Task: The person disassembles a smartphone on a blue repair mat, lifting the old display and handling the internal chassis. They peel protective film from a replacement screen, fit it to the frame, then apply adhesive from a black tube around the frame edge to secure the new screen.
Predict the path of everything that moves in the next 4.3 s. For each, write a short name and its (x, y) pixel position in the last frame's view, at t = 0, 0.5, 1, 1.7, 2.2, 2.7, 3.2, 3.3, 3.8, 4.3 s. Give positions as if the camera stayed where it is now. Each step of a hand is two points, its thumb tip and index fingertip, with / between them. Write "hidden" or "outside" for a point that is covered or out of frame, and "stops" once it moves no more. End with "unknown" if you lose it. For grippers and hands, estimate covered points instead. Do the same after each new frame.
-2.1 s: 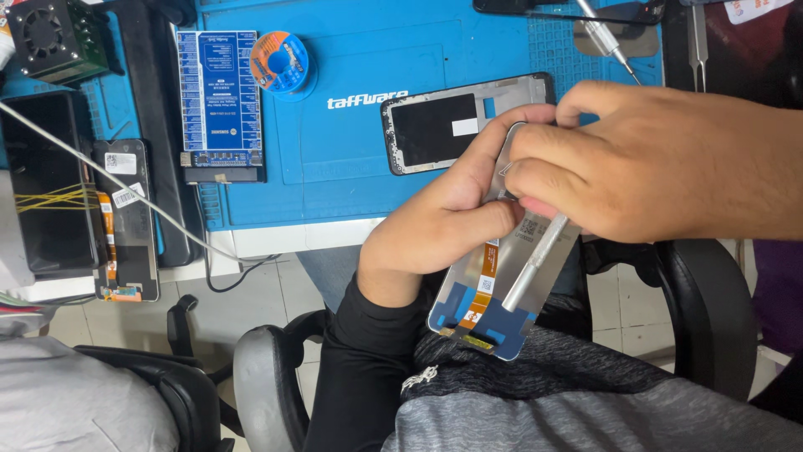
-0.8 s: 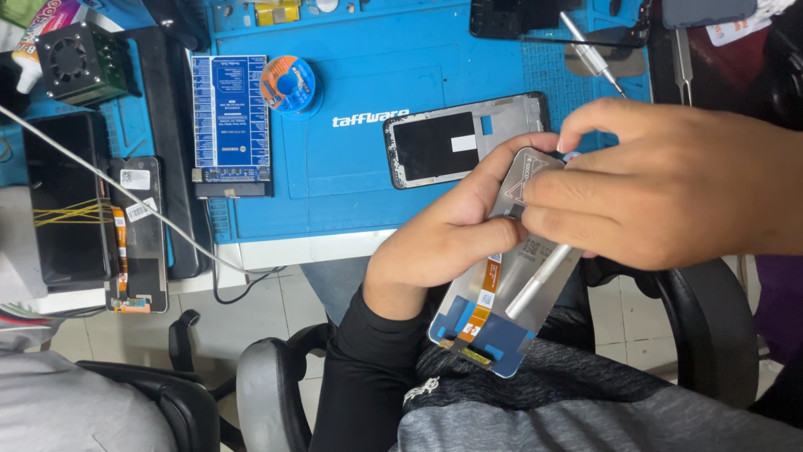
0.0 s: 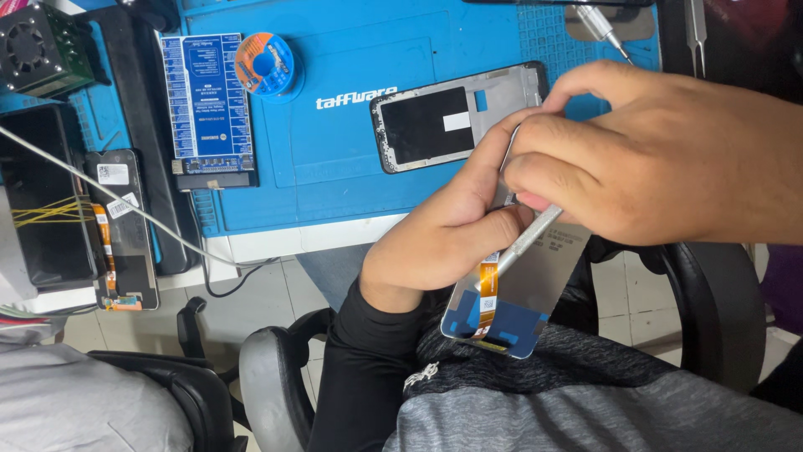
replacement phone screen with orange flex cable: (527, 245) (525, 241) (437, 173) (492, 162) (507, 185) (510, 182) (509, 192) (508, 192) (417, 148) (424, 137)
silver craft knife: (542, 226) (540, 226) (709, 43) (758, 47) (628, 170) (589, 126) (563, 124) (579, 89) (675, 65) (692, 61)
wide blue protective film: (494, 323) (496, 321) (453, 259) (486, 244) (500, 252) (502, 247) (487, 270) (485, 269) (447, 234) (454, 225)
left hand: (515, 220)/(540, 117) (517, 217)/(534, 112) (425, 162)/(416, 42) (478, 145)/(480, 75) (503, 159)/(506, 112) (507, 165)/(512, 114) (502, 171)/(505, 110) (498, 165)/(504, 116) (391, 112)/(396, 74) (400, 110)/(398, 44)
right hand: (559, 182)/(540, 174) (541, 170)/(544, 149) (678, 45)/(694, 32) (705, 65)/(708, 51) (561, 121)/(553, 92) (551, 107)/(549, 83) (572, 103)/(549, 92) (569, 102)/(561, 85) (669, 91)/(678, 76) (704, 50)/(717, 42)

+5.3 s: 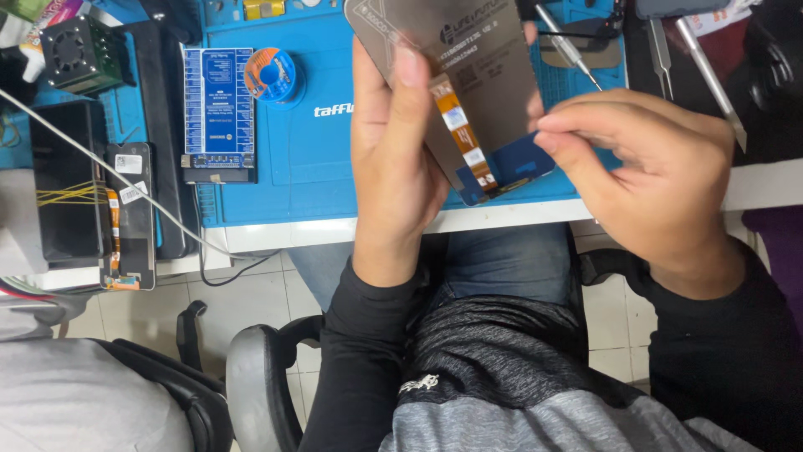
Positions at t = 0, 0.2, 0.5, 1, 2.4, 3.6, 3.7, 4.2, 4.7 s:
replacement phone screen with orange flex cable: (462, 82) (460, 82) (455, 77) (439, 85) (431, 73) (433, 102) (439, 99) stops
silver craft knife: (713, 80) (713, 80) (713, 80) (713, 80) (713, 80) (689, 157) (687, 153) (681, 168) (679, 165)
wide blue protective film: (506, 167) (522, 161) (517, 150) (508, 154) (481, 149) (489, 194) (492, 198) stops
narrow blue film strip: hidden hidden hidden (525, 221) (497, 212) (483, 265) (484, 271) (481, 276) (481, 277)
left hand: (412, 67)/(428, 17) (482, 131)/(426, 48) (515, 173)/(434, 54) (519, 209)/(405, 92) (485, 175)/(390, 78) (497, 211)/(387, 87) (497, 216)/(387, 90) (495, 222)/(386, 92) (493, 222)/(388, 92)
right hand: (538, 128)/(545, 110) (560, 116)/(572, 108) (557, 99)/(567, 92) (537, 136)/(560, 114) (554, 133)/(575, 83) (608, 171)/(628, 134) (608, 173)/(620, 144) (609, 178)/(629, 148) (610, 175)/(630, 148)

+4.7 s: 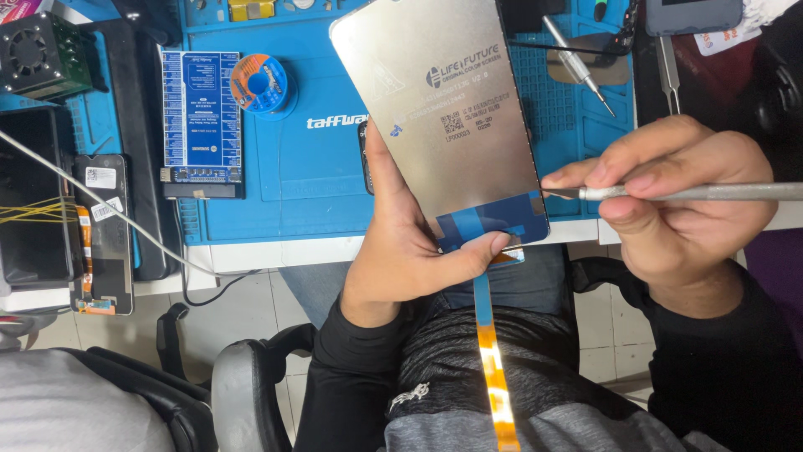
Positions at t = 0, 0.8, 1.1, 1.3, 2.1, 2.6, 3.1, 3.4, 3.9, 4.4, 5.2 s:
silver craft knife: (690, 192) (689, 203) (688, 192) (687, 191) (688, 193) (687, 194) (685, 191) (689, 201) (686, 205) (686, 198) (689, 77)
wide blue protective film: (492, 220) (491, 221) (491, 221) (491, 221) (492, 217) (492, 217) (490, 218) (493, 232) (491, 231) (485, 233) (465, 229)
narrow blue film strip: (482, 299) (482, 300) (482, 300) (480, 300) (485, 295) (485, 295) (483, 294) (478, 300) (476, 303) (463, 287) (476, 276)
left hand: (494, 240)/(386, 104) (493, 242)/(383, 107) (494, 240)/(384, 106) (494, 240)/(386, 104) (499, 230)/(334, 97) (496, 228)/(341, 99) (499, 231)/(515, 196) (504, 233)/(522, 209) (502, 233)/(522, 200) (509, 225)/(517, 210) (501, 210)/(507, 198)
right hand: (618, 199)/(638, 171) (618, 208)/(625, 177) (617, 198)/(637, 169) (618, 196)/(630, 170) (623, 202)/(636, 171) (621, 198)/(639, 168) (611, 196)/(633, 173) (608, 206)/(627, 180) (612, 213)/(630, 188) (624, 201)/(633, 174) (509, 216)/(528, 185)

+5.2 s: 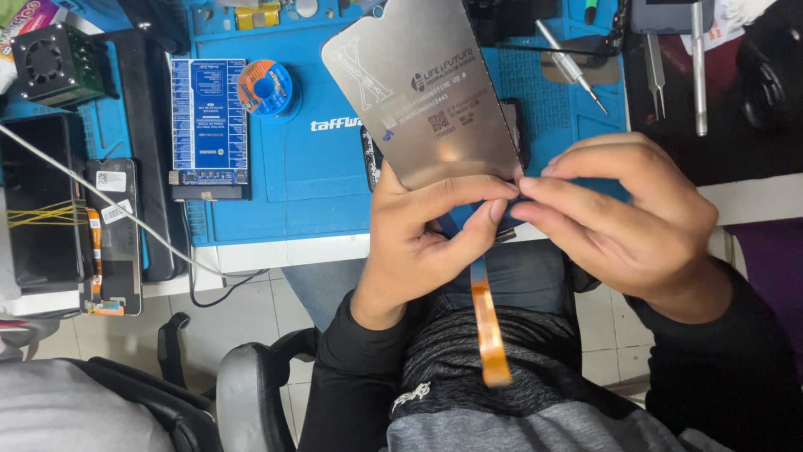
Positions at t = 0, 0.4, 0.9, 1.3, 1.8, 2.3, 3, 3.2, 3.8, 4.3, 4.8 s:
replacement phone screen with orange flex cable: (429, 119) (434, 115) (439, 109) (430, 109) (432, 103) (427, 93) (421, 104) (403, 101) (391, 104) (405, 105) (406, 100)
wide blue protective film: (467, 218) (472, 213) (491, 193) (481, 193) (482, 185) (469, 211) (615, 48) (602, 49) (584, 63) stops
narrow blue film strip: (478, 270) (488, 253) (530, 257) (529, 256) (533, 235) (518, 244) (497, 257) (500, 251) (499, 221) stops
left hand: (501, 205)/(506, 193) (489, 195)/(508, 178) (528, 217)/(510, 152) (527, 216)/(503, 144) (529, 206)/(506, 131) (517, 189)/(494, 113) (501, 226)/(484, 148) (488, 213)/(472, 142) (480, 185)/(461, 120) (486, 192)/(470, 129) (487, 198)/(476, 139)
right hand: (508, 211)/(526, 180) (509, 181)/(531, 166) (528, 170)/(541, 153) (525, 176)/(538, 153) (523, 174)/(535, 154) (509, 202)/(512, 154) (662, 62)/(671, 40) (703, 77)/(695, 62) (532, 259)/(513, 230) (528, 262)/(517, 236) (523, 255)/(516, 239)

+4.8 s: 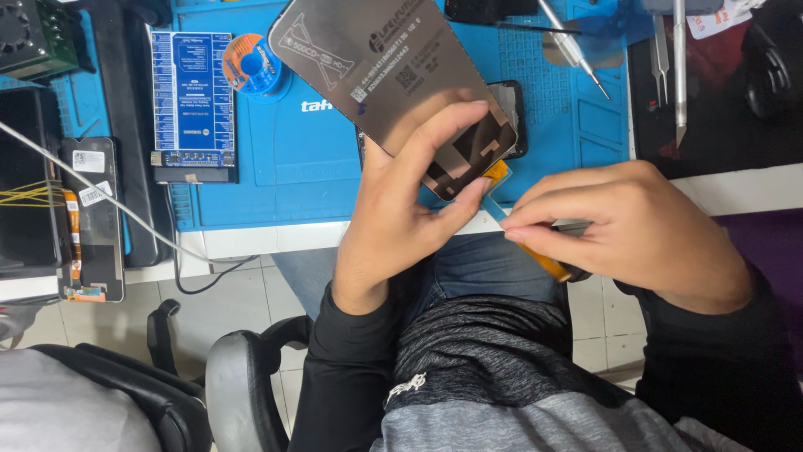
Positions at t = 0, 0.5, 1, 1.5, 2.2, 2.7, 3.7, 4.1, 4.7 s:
replacement phone screen with orange flex cable: (401, 82) (405, 87) (416, 94) (415, 94) (419, 94) (420, 96) (423, 99) (419, 93) (438, 94)
narrow blue film strip: (496, 212) (500, 223) (500, 216) (503, 213) (504, 208) (506, 208) (663, 98) hidden hidden
left hand: (483, 186)/(473, 124) (484, 189)/(476, 122) (495, 192)/(485, 125) (493, 201)/(468, 110) (492, 200)/(472, 107) (498, 204)/(471, 103) (497, 212)/(476, 111) (474, 195)/(474, 121) (450, 167)/(486, 130)
right hand: (518, 245)/(512, 228) (524, 257)/(515, 234) (527, 237)/(519, 223) (526, 237)/(527, 226) (526, 206)/(525, 209) (516, 214)/(520, 198) (648, 109)/(666, 102) (619, 116)/(650, 81) (496, 253)/(485, 232)

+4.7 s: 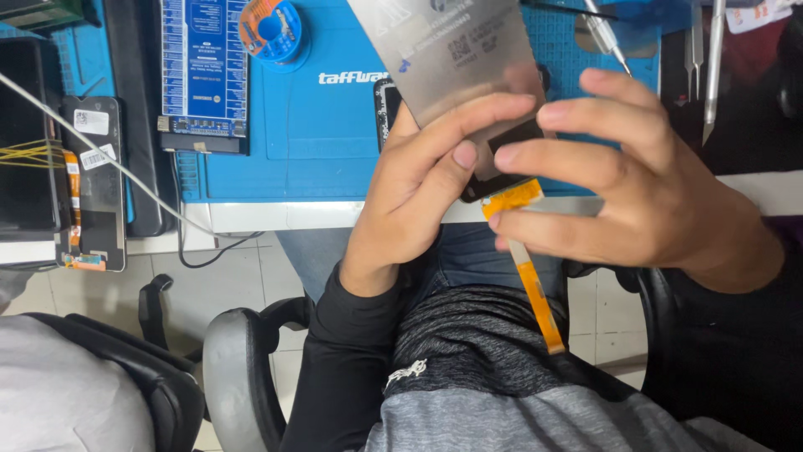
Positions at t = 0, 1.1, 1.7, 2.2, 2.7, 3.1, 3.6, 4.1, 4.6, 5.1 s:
replacement phone screen with orange flex cable: (462, 75) (516, 88) (519, 64) (511, 62) (520, 64) (525, 66) (527, 66) stops
left hand: (468, 152)/(508, 116) (437, 155)/(462, 35) (504, 197)/(445, 44) (497, 189)/(432, 42) (500, 192)/(430, 56) (505, 191)/(436, 57) (506, 188)/(438, 53) (503, 191)/(443, 54) (504, 188)/(445, 51) (507, 181)/(444, 49)
right hand: (508, 243)/(500, 221) (511, 138)/(524, 91) (511, 161)/(513, 96) (495, 140)/(500, 87) (488, 115)/(494, 86) (490, 114)/(493, 83) (504, 115)/(494, 81) (502, 114)/(495, 81) (501, 111)/(496, 77) (490, 110)/(501, 45)

